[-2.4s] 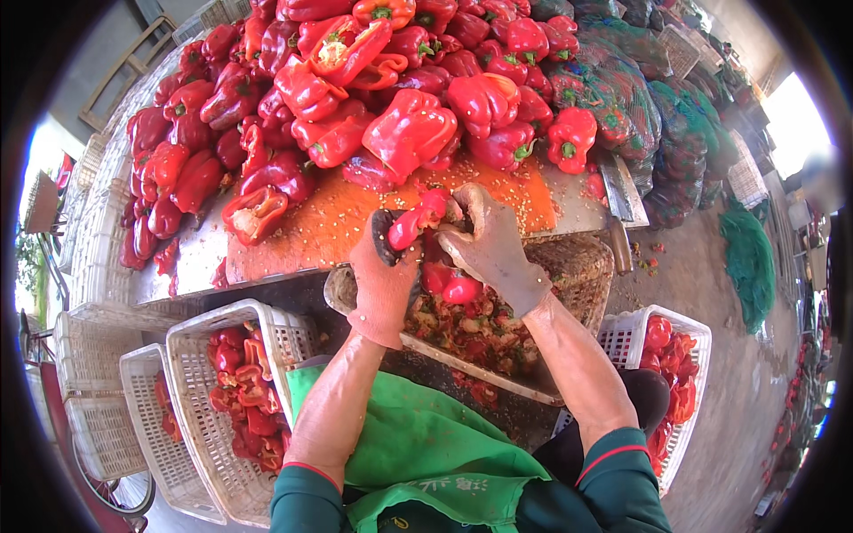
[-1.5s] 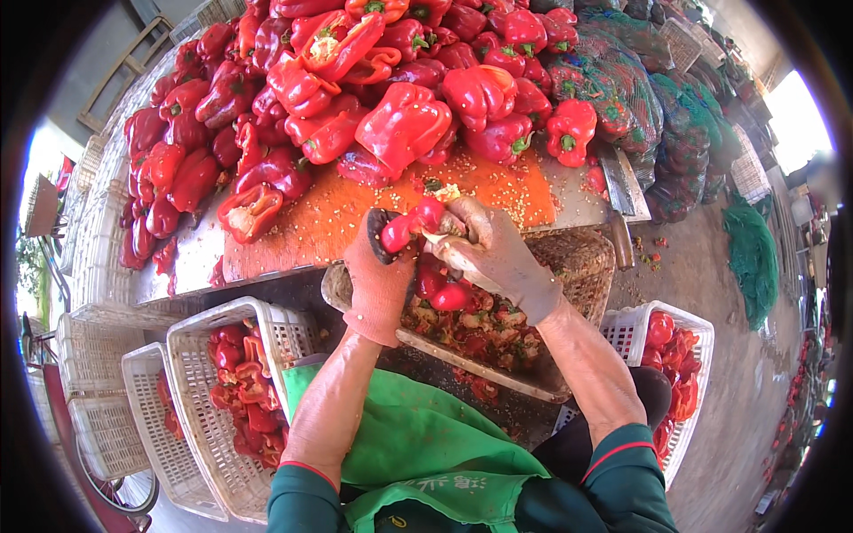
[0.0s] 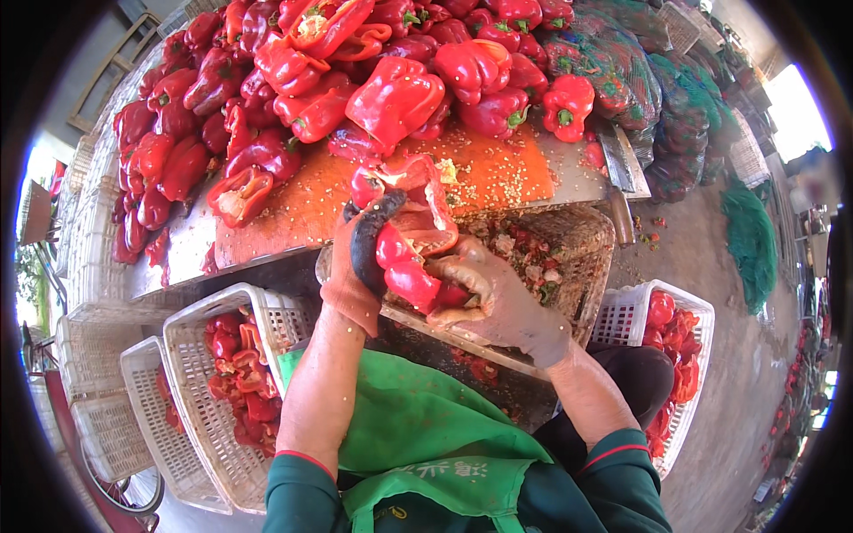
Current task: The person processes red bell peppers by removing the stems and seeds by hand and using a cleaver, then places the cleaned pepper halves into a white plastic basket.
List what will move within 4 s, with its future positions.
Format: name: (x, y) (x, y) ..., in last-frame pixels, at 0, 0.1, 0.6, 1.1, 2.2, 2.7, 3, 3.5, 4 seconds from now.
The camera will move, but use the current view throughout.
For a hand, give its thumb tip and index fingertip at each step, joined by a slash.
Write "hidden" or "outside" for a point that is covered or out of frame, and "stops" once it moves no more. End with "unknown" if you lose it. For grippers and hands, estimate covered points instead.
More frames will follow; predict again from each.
red bell pepper: (411, 233) (413, 227) (442, 197) (454, 194) (445, 197) (452, 203) (457, 226) (460, 250) (454, 185)
left hand: (395, 198)/(398, 183) (394, 191)/(406, 182) (421, 205)/(418, 190) (422, 187)/(420, 173) (427, 208)/(412, 170) (426, 202)/(413, 170) (417, 209)/(434, 190) (455, 243)/(453, 215) (402, 227)/(407, 159)
right hand: (430, 325)/(423, 269) (424, 310)/(426, 274) (409, 271)/(407, 235) (430, 264)/(435, 234) (471, 168)/(476, 148) (497, 196)/(500, 200) (506, 197)/(500, 193) (489, 207)/(480, 211) (516, 184)/(505, 177)

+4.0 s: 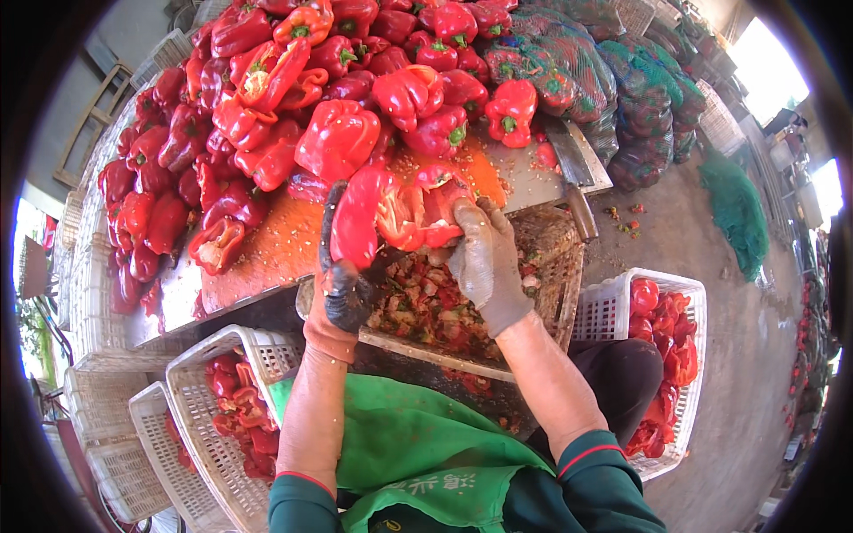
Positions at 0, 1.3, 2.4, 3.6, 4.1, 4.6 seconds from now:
red bell pepper: (397, 213) (349, 222) (356, 215) (377, 239) (414, 253) (439, 262)
cleaver with wooden handle: (573, 167) (573, 167) (396, 255) (574, 163) (558, 159) (558, 159)
left hand: (346, 261)/(354, 195) (361, 227)/(327, 211) (374, 234)/(337, 218) (385, 259)/(359, 218) (420, 282)/(404, 226) (428, 298)/(434, 258)
right hand: (458, 201)/(450, 196) (578, 217)/(591, 187) (458, 327)/(456, 275) (570, 212)/(587, 182) (443, 221)/(458, 172) (447, 218)/(444, 208)

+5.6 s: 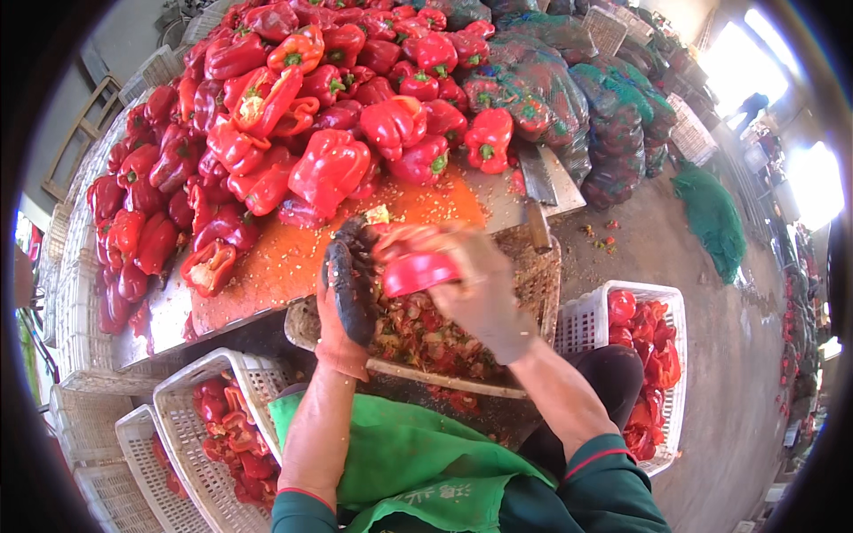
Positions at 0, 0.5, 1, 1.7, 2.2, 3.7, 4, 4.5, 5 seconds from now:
red bell pepper: (393, 125) (393, 125) (392, 126) (375, 251) (391, 254) (404, 267) (406, 273) (364, 269) (385, 271)
left hand: (341, 250)/(360, 232) (375, 255)/(378, 239) (377, 254)/(375, 240) (386, 251)/(356, 224) (381, 277)/(364, 242) (375, 263)/(354, 227) (366, 259)/(353, 238) (327, 244)/(317, 238) (353, 245)/(340, 237)
right hand: (441, 272)/(436, 243) (643, 311)/(654, 291) (412, 111)/(422, 119) (415, 237)/(403, 207) (412, 224)/(403, 207) (424, 242)/(417, 223) (420, 260)/(415, 227) (481, 217)/(465, 179) (652, 299)/(666, 275)

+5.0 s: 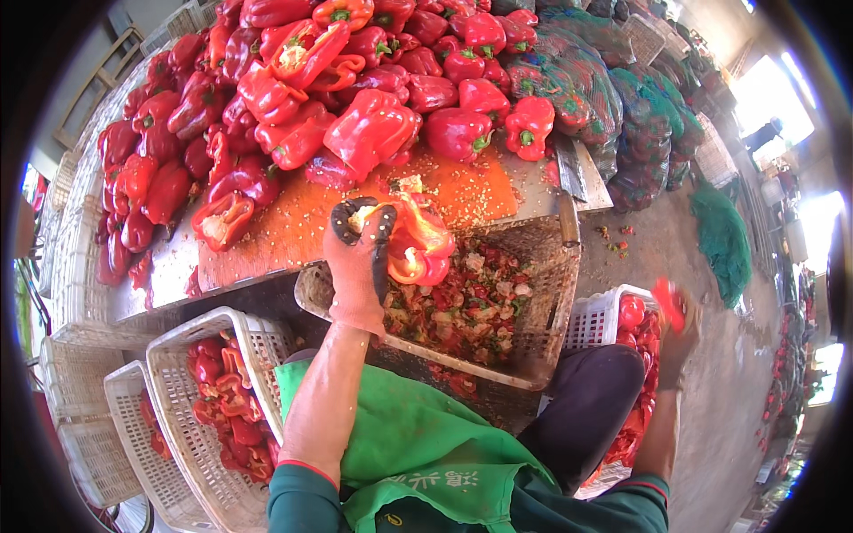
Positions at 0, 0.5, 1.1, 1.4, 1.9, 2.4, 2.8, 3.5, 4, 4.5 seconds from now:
red bell pepper: (416, 243) (441, 266) (456, 258) (486, 244) (536, 215) hidden hidden hidden hidden hidden
red bell pepper: (529, 128) (529, 128) (529, 128) (529, 128) (529, 128) (529, 128) (531, 124) (510, 155) (414, 182) (431, 188)
left hand: (384, 211)/(371, 202) (418, 231)/(417, 217) (440, 270)/(414, 236) (406, 245)/(395, 216) (407, 240)/(395, 196) (465, 264)/(469, 240) (455, 275)/(460, 241) (430, 216)/(417, 187) (415, 213)/(380, 156) (417, 228)/(385, 178)
right hand: (662, 310)/(679, 289) (464, 290)/(468, 222) (446, 279)/(446, 233) (467, 252)/(485, 202) (530, 216)/(548, 182) (655, 343)/(666, 328) (534, 143)/(558, 111) (534, 200)/(536, 172) (447, 229)/(435, 207) (549, 215)/(564, 186)

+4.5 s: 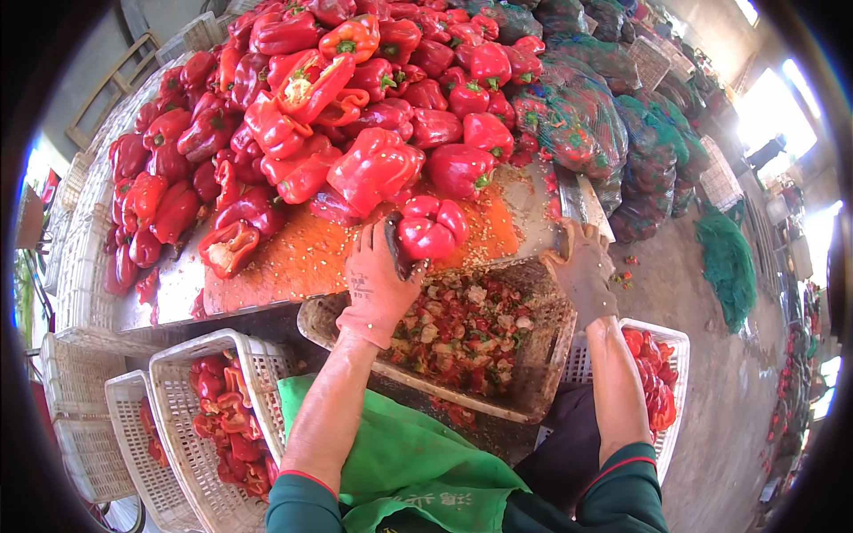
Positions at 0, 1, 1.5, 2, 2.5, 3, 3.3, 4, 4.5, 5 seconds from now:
red bell pepper: (432, 228) (432, 226) (409, 228) (397, 249) (397, 240) (426, 246) (396, 241) (420, 230) (412, 230) (416, 236)
red bell pepper half: hidden hidden hidden hidden hidden hidden (491, 239) (532, 223) (623, 223) (503, 249)
cleaver with wooden handle: (570, 207) (453, 278) (494, 222) (500, 199) (554, 210) stops
left hand: (418, 266)/(387, 216) (414, 262)/(387, 215) (385, 237)/(370, 220) (359, 254)/(350, 236) (353, 258)/(348, 239) (379, 263)/(370, 237) (385, 254)/(383, 228) (403, 244)/(407, 230) (404, 240)/(400, 227) (459, 313)/(470, 255)
right hand: (551, 252)/(565, 222) (464, 319)/(460, 310) (537, 276)/(521, 259) (528, 263)/(521, 238) (556, 257)/(566, 232) (485, 265)/(504, 215) (498, 235)/(485, 215) (536, 221)/(534, 208) (618, 215)/(617, 202) (503, 251)/(501, 228)

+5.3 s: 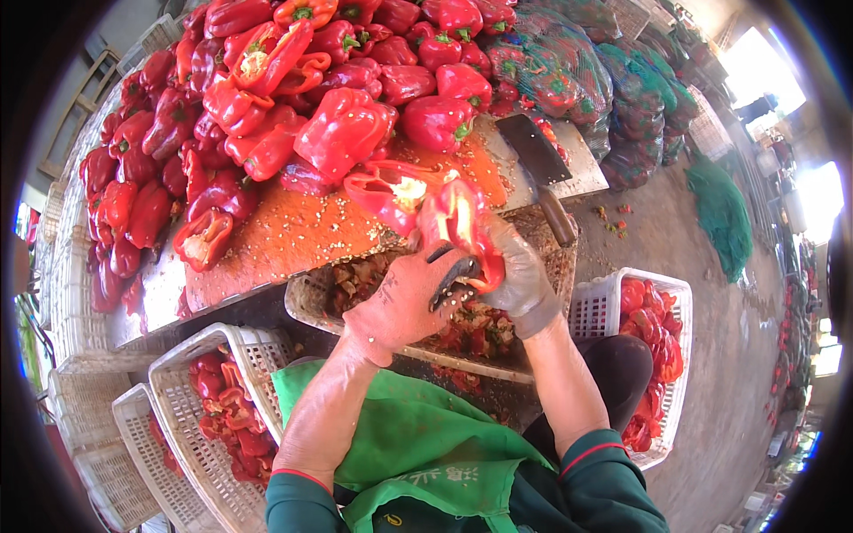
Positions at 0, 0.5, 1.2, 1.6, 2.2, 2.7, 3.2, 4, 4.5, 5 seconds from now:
red bell pepper: (386, 195) (386, 195) (381, 198) (343, 257) (358, 209) (335, 226) (428, 252) hidden hidden hidden
red bell pepper half: (462, 229) (647, 256) hidden hidden hidden hidden hidden hidden hidden hidden
left hand: (451, 295)/(470, 262) (410, 289)/(405, 245) (380, 260)/(374, 240) (337, 234)/(344, 215) (349, 218)/(340, 197) (324, 230)/(308, 202) (399, 240)/(388, 209) (383, 243)/(382, 220) (368, 275)/(366, 249) (376, 290)/(382, 272)
right hand: (488, 222)/(455, 193) (634, 268)/(664, 234) (414, 215)/(393, 179) (363, 277)/(352, 231) (402, 231)/(415, 222) (463, 246)/(480, 234) (480, 238)/(450, 233) (615, 432)/(627, 418) (640, 330)/(656, 321) (594, 408)/(601, 400)

